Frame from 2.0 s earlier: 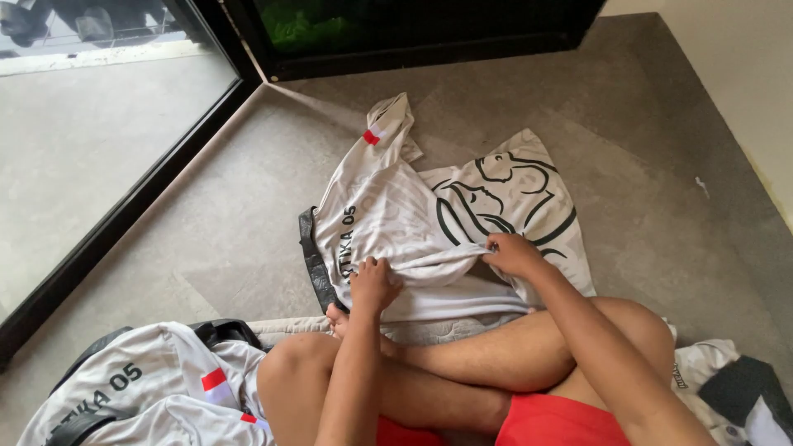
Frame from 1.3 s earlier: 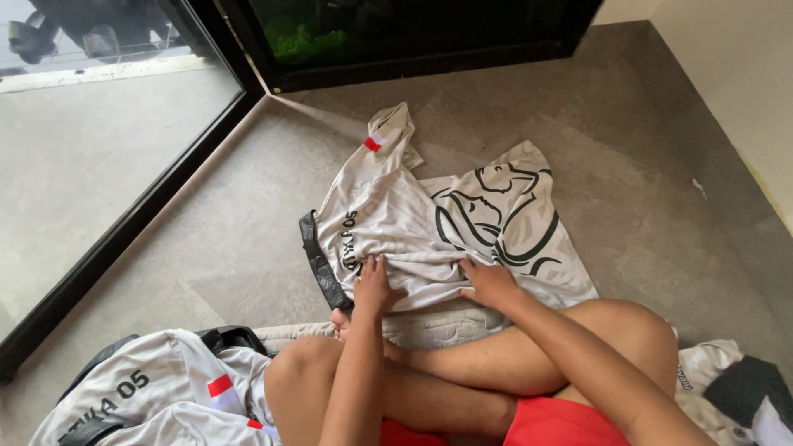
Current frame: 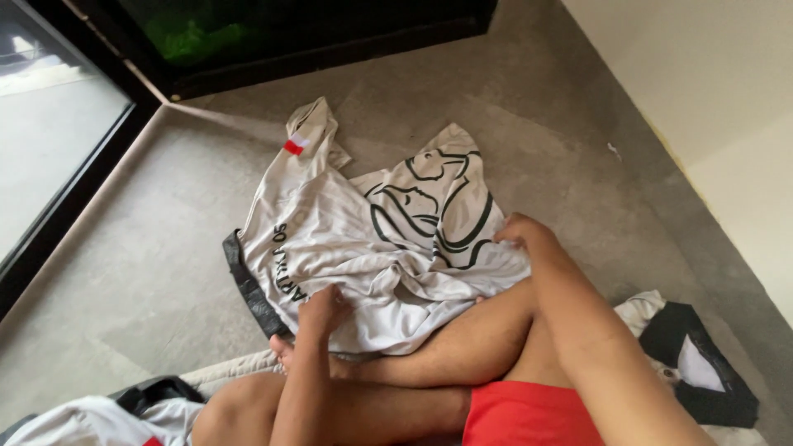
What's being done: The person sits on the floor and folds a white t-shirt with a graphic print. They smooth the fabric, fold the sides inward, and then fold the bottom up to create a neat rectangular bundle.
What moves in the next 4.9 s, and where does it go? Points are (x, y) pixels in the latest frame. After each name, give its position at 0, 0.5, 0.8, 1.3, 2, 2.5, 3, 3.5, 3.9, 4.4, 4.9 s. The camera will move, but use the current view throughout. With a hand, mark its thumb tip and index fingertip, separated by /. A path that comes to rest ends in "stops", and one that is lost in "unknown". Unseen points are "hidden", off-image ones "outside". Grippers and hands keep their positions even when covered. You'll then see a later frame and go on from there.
white t-shirt with black graphic print: (372, 235) (373, 232) (383, 235) (379, 232) (382, 229) (373, 218) (392, 227) (392, 232) (394, 232) (392, 234) (391, 238)
left hand: (348, 305)/(341, 300) (367, 306)/(362, 297) (375, 323)/(366, 319) (324, 259)/(312, 241) (271, 197)/(256, 184) (289, 207)/(272, 181) (294, 275)/(267, 252) (339, 310)/(326, 302) (315, 314)/(309, 302) (335, 307)/(322, 298) (339, 304)/(323, 295)
right hand: (493, 241)/(502, 229) (483, 220)/(492, 215) (545, 200)/(553, 204) (418, 235)/(417, 214) (446, 134)/(443, 129) (432, 162)/(432, 142) (443, 245)/(450, 230) (380, 335)/(386, 325) (386, 338)/(382, 333) (415, 309)/(415, 283) (416, 324)/(422, 309)

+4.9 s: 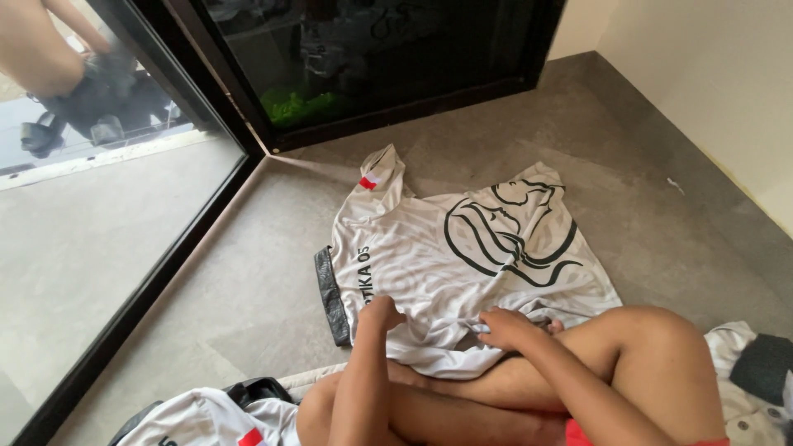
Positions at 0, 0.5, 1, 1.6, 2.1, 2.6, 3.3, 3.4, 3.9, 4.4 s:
white t-shirt with black graphic print: (452, 260) (450, 260) (460, 269) (469, 268) (456, 255) (452, 252) (428, 206) (424, 208) (436, 213) (440, 219)
left hand: (405, 320)/(389, 313) (403, 322)/(386, 312) (441, 312)/(425, 302) (402, 336)/(391, 330) (396, 317)/(387, 306) (397, 268)/(379, 253) (378, 210)/(357, 197) (371, 217)/(352, 197) (354, 311)/(346, 304) (430, 315)/(418, 292)
right hand: (478, 340)/(483, 327) (479, 345)/(484, 332) (466, 388)/(468, 365) (457, 372)/(450, 353) (524, 275)/(524, 264) (497, 247)/(509, 225) (481, 188)/(488, 170) (472, 206)/(473, 188) (449, 362)/(439, 363) (582, 259)/(589, 255)

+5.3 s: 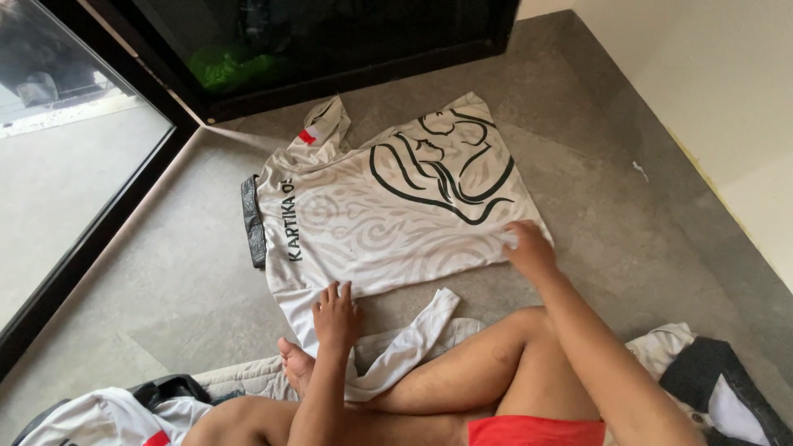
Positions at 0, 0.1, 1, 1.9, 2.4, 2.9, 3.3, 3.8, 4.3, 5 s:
white t-shirt with black graphic print: (390, 208) (389, 207) (383, 211) (383, 209) (383, 211) (383, 210) (382, 210) (380, 200) (375, 183) (373, 180)
left hand: (357, 307)/(349, 287) (355, 307)/(343, 289) (329, 301)/(317, 281) (331, 308)/(319, 296) (329, 306)/(318, 296) (329, 306)/(317, 296) (327, 302)/(317, 293) (348, 225)/(329, 205) (352, 180)/(333, 161) (351, 178)/(332, 162)
right hand: (504, 246)/(505, 228) (482, 260)/(477, 246) (423, 338)/(422, 331) (445, 302)/(455, 298) (438, 312)/(446, 299) (442, 316)/(446, 298) (416, 335)/(414, 317) (404, 223)/(409, 191) (384, 178)/(394, 150) (385, 178)/(393, 150)

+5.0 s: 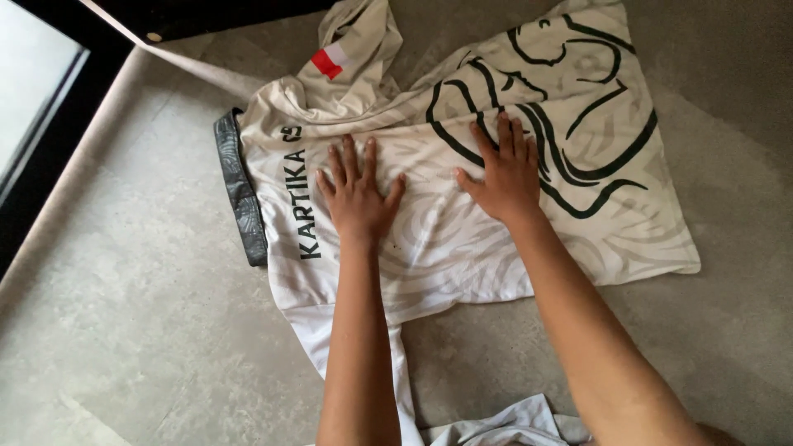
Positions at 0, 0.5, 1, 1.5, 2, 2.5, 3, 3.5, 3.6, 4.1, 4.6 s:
white t-shirt with black graphic print: (440, 180) (444, 207) (456, 220) (458, 232) (469, 254) stops
left hand: (404, 177)/(371, 141) (406, 217)/(371, 178) (419, 246)/(381, 204) (421, 266)/(386, 223) outside/(404, 393) outside/(417, 415) outside/(417, 409) outside/(418, 406) stops
right hand: (457, 173)/(475, 123) (459, 216)/(477, 168) (473, 243)/(490, 191) (479, 260)/(492, 207) outside/(502, 380) outside/(503, 414) outside/(497, 413) outside/(502, 419) outside/(500, 417) outside/(495, 405) outside/(496, 404)

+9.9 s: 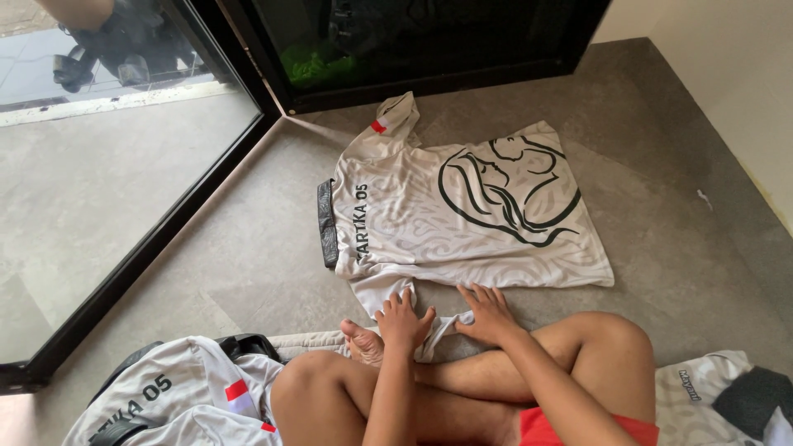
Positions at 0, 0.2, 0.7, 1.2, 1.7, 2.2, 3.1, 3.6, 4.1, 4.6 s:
white t-shirt with black graphic print: (451, 213) (451, 213) (453, 216) (448, 205) (446, 188) (448, 194) (450, 196) (456, 195) (462, 200) (458, 206)
left hand: (435, 309)/(408, 291) (433, 308)/(405, 298) (406, 276)/(396, 264) (409, 208)/(390, 192) (402, 199)/(384, 181) (367, 287)/(356, 284) (409, 301)/(398, 284) (408, 282)/(393, 257) (406, 286)/(393, 274) (381, 284)/(366, 269)
right hand: (455, 326)/(458, 285) (451, 325)/(459, 289) (544, 258)/(553, 243) (514, 205)/(523, 180) (493, 208)/(495, 176) (433, 340)/(425, 317) (586, 263)/(591, 261) (590, 248)/(597, 248) (579, 239)/(594, 222) (406, 320)/(407, 291)

